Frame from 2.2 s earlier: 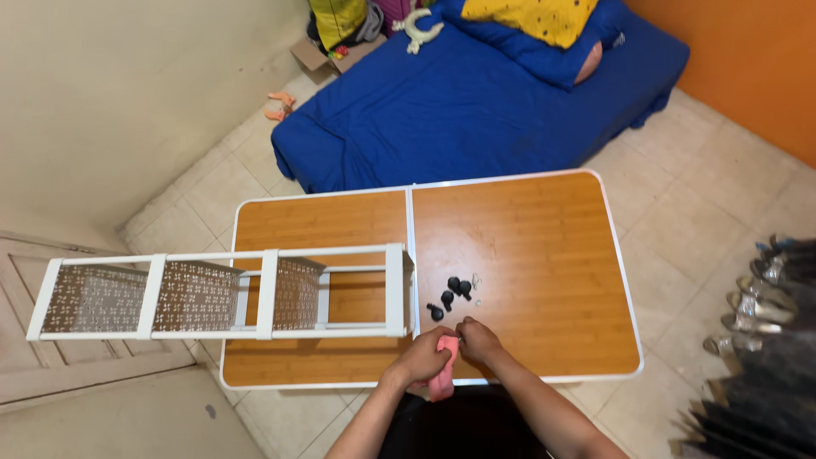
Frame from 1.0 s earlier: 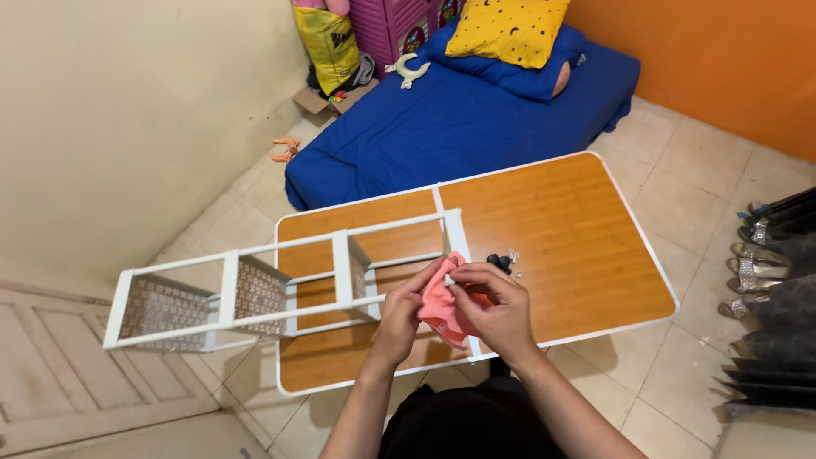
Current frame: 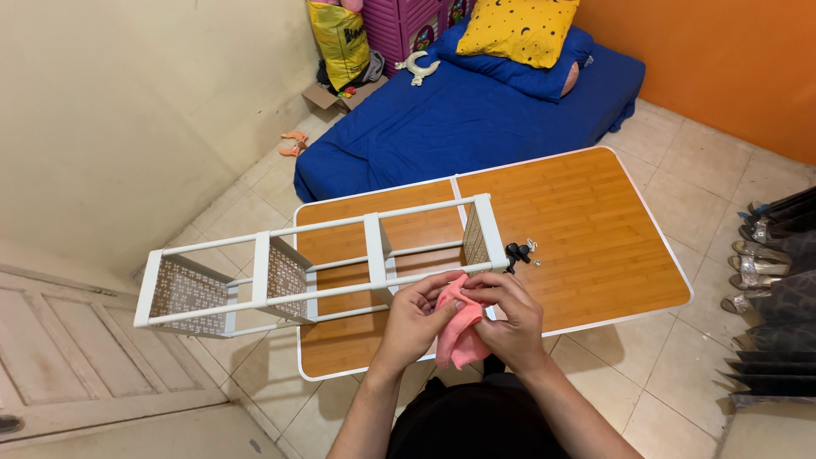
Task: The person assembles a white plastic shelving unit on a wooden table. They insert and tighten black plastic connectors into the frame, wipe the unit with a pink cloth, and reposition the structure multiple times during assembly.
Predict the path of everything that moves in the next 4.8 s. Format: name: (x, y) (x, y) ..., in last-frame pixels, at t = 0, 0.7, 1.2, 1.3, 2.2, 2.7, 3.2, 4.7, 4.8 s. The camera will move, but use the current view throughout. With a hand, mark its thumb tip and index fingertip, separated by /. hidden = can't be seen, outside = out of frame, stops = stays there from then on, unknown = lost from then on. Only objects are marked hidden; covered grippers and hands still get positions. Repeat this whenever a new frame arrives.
white plastic shelving unit: (321, 265) (321, 265) (321, 265) (321, 265) (314, 271) (321, 267) (331, 257) (323, 243) (326, 249)
pink cloth: (458, 325) (455, 326) (454, 339) (453, 339) (442, 319) (439, 320) (423, 288) (389, 342) (397, 341)
small white plastic connector: hidden (466, 290) (462, 309) (463, 308) (537, 262) (470, 276) (468, 267) (467, 323) (470, 323)
left hand: (460, 303)/(462, 277) (454, 300)/(460, 293) (451, 310)/(457, 300) (451, 310)/(456, 300) (462, 281)/(452, 270) (461, 284)/(450, 278) (419, 259)/(414, 252) (373, 290)/(369, 286) (377, 292)/(371, 290)
right hand: (464, 306)/(467, 289) (474, 306)/(473, 288) (470, 318)/(467, 302) (470, 318)/(466, 302) (525, 267)/(531, 275) (472, 287)/(472, 271) (454, 272)/(467, 267) (449, 322)/(463, 333) (455, 321)/(468, 330)

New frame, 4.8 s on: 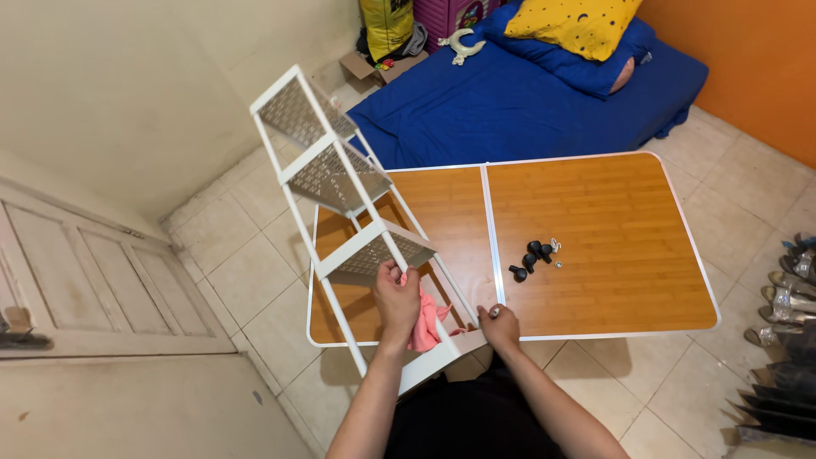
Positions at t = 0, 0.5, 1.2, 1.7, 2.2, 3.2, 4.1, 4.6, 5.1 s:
white plastic shelving unit: (361, 219) (372, 222) (391, 197) (386, 214) (371, 237) (385, 219) (372, 222) (385, 217) (390, 227)
pink cloth: (426, 319) (462, 311) (441, 325) (434, 350) (470, 352) (537, 338) (524, 312) (536, 313) (519, 393)
small white plastic connector: (495, 311) (520, 305) (538, 292) (550, 297) (561, 279) (551, 308) hidden hidden hidden
left hand: (412, 267)/(405, 264) (450, 260)/(437, 255) (441, 308)/(458, 285) (453, 339)/(455, 325) (490, 339)/(483, 327) (559, 305)/(532, 257) (538, 300)/(535, 254) (540, 291)/(541, 258) (520, 357)/(517, 340)
right hand: (480, 307)/(492, 318) (507, 296)/(509, 308) (504, 294)/(527, 291) (520, 292)/(541, 299) (534, 274)/(548, 279) (556, 312)/(550, 304) (524, 370)/(520, 372) (563, 416)/(558, 410) (558, 331)/(552, 325)

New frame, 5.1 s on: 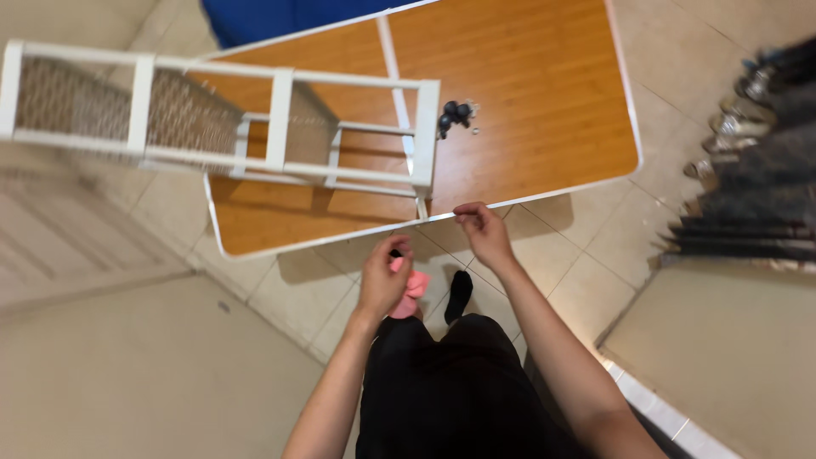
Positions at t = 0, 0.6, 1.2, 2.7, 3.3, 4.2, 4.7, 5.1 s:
white plastic shelving unit: (236, 128) (236, 128) (236, 128) (236, 128) (236, 128) (236, 128) (262, 123) (249, 118)
pink cloth: (408, 288) (428, 307) (345, 331) (290, 272) (234, 405) (542, 367) (487, 285) (444, 254)
small white plastic connector: hidden hidden hidden (315, 232) (212, 356) (552, 293) (532, 220) (491, 187)
left hand: (409, 254)/(406, 237) (420, 280)/(410, 262) (333, 304)/(325, 287) (280, 260)/(268, 253) (207, 369)/(192, 356) (551, 306)/(553, 282) (517, 236)/(490, 184) (486, 212)/(455, 137)
right hand: (463, 217)/(458, 212) (430, 262)/(423, 254) (344, 300)/(337, 297) (315, 236)/(310, 235) (230, 353)/(212, 348) (559, 296)/(560, 278) (532, 223)/(530, 207) (497, 195)/(496, 181)

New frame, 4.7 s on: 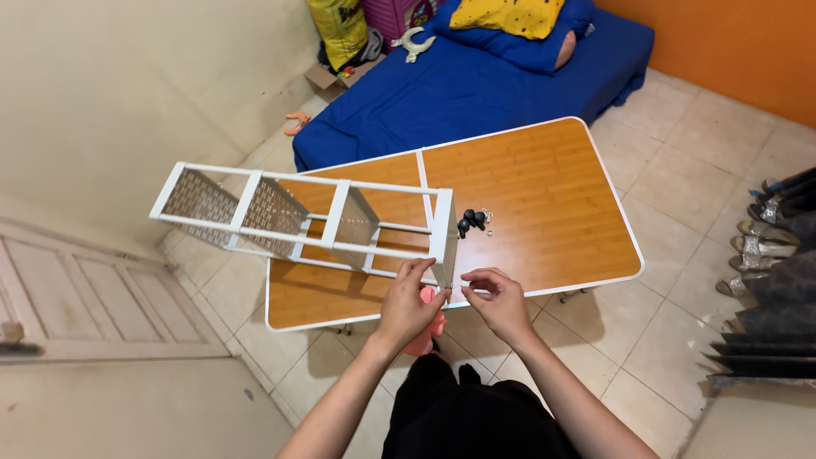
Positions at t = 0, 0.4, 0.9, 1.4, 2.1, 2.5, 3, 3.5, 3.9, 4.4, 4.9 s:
white plastic shelving unit: (306, 226) (291, 214) (279, 212) (269, 212) (282, 201) (286, 199) (287, 198) (280, 199) (278, 197) (273, 190) (301, 195)
pink cloth: (427, 326) (412, 316) (414, 312) (382, 298) (383, 301) (384, 301) (385, 307) (385, 303) (415, 317) (441, 277) (526, 260)
small white plastic connector: (464, 288) (446, 270) (442, 271) (441, 275) (440, 270) (441, 272) (444, 272) (443, 270) (442, 269) hidden hidden
left hand: (446, 294)/(431, 261) (439, 285)/(419, 235) (436, 277)/(422, 230) (440, 278)/(414, 226) (442, 277)/(417, 224) (439, 278)/(418, 225) (442, 274)/(421, 222) (443, 273)/(420, 223) (439, 271)/(421, 221) (440, 230)/(440, 209) (455, 217)/(438, 188)
right hand: (464, 290)/(463, 280) (449, 275)/(450, 266) (445, 274)/(445, 267) (444, 275)/(441, 271) (446, 272)/(432, 260) (448, 271)/(432, 263) (451, 271)/(438, 263) (449, 271)/(440, 260) (448, 269)/(446, 261) (439, 274)/(440, 248) (535, 249)/(536, 238)

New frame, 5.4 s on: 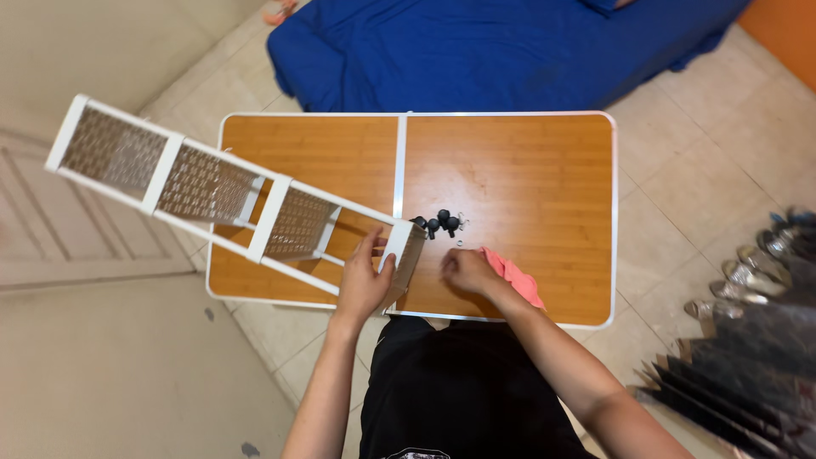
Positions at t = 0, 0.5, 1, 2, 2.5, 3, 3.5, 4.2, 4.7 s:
white plastic shelving unit: (242, 208) (238, 206) (209, 217) (197, 221) stops
left hand: (392, 257)/(381, 228) (389, 277)/(386, 242) (366, 319)/(380, 280) (362, 322)/(378, 285) (363, 322)/(379, 285) stops
right hand: (447, 269)/(443, 267) (391, 313)/(397, 305) (377, 318)/(382, 313) (369, 326)/(377, 319) (371, 327)/(375, 323) (372, 325)/(379, 319) (378, 315)/(390, 314) (374, 316)/(384, 314) (373, 314)/(376, 308)

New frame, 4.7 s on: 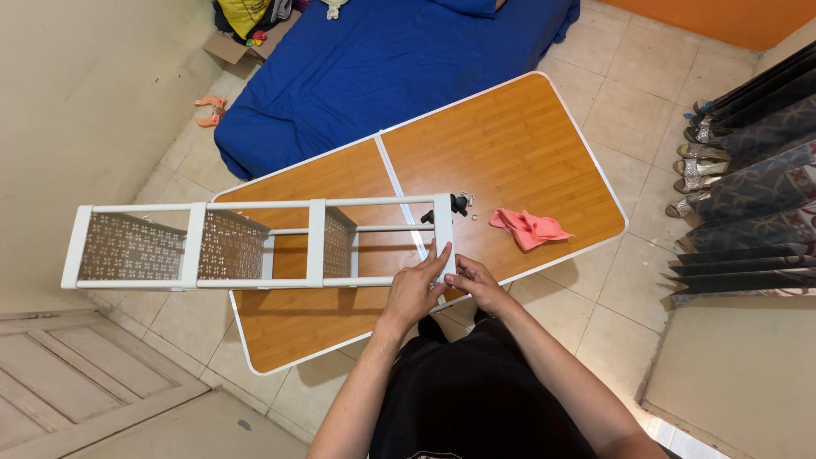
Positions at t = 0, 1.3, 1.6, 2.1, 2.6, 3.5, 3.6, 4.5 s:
white plastic shelving unit: (265, 245) (264, 247) (264, 248) (265, 247) (265, 244) (274, 239) (279, 234) (303, 219)
small white plastic connector: hidden hidden hidden hidden hidden hidden (477, 229) (465, 207)
left hand: (444, 287)/(450, 242) (443, 288)/(450, 244) (443, 289)/(451, 245) (446, 289)/(451, 244) (446, 287)/(449, 241) (458, 248)/(454, 223) (457, 241)/(448, 208) (468, 217)/(450, 194)
right hand: (446, 277)/(444, 274) (454, 283)/(459, 274) (455, 284)/(461, 277) (456, 274)/(460, 275) (455, 275)/(459, 283) (474, 239)/(476, 231) (477, 236)/(479, 226) (468, 213)/(460, 204)

